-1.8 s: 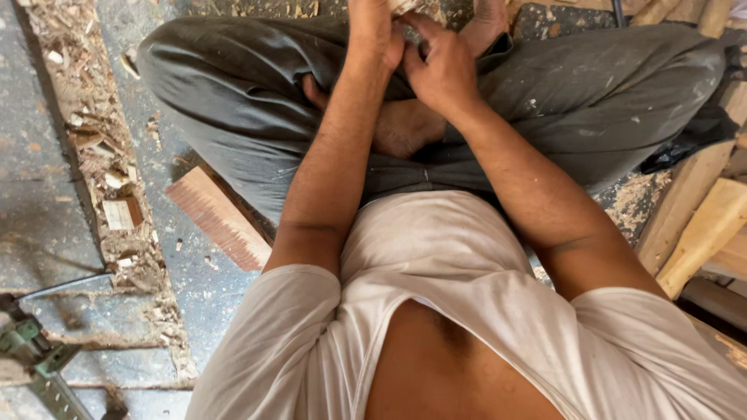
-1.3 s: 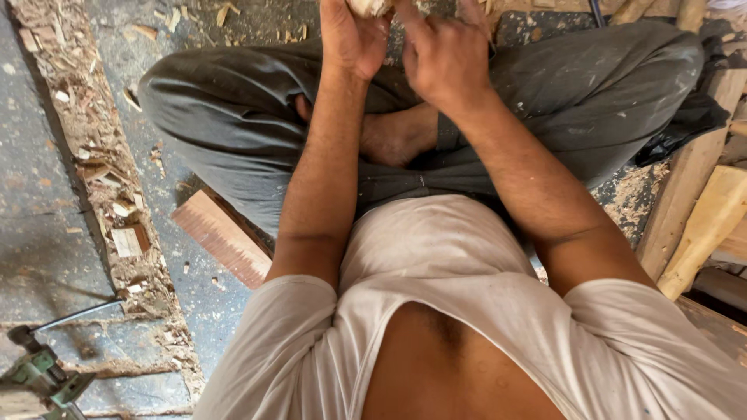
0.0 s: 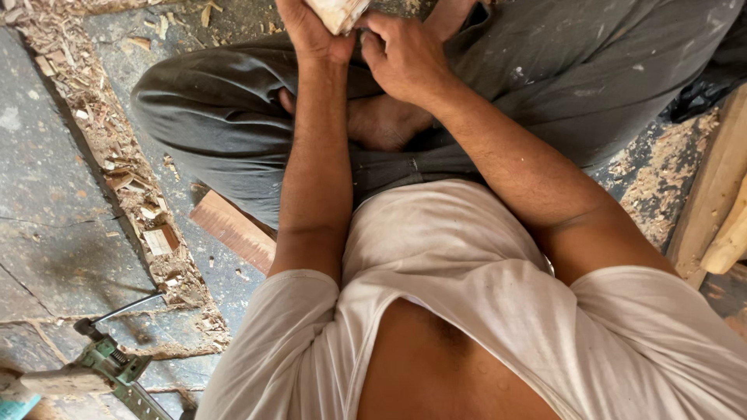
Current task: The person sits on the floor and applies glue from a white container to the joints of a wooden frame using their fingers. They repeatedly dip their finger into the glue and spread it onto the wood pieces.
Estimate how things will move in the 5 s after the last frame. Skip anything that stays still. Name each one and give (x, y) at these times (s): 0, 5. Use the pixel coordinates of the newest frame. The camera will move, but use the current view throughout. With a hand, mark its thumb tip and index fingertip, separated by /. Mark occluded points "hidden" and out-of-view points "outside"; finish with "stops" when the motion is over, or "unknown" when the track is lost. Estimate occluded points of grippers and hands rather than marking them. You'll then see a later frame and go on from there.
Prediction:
right hand: (368, 41)/(362, 32) (395, 39)/(365, 5)

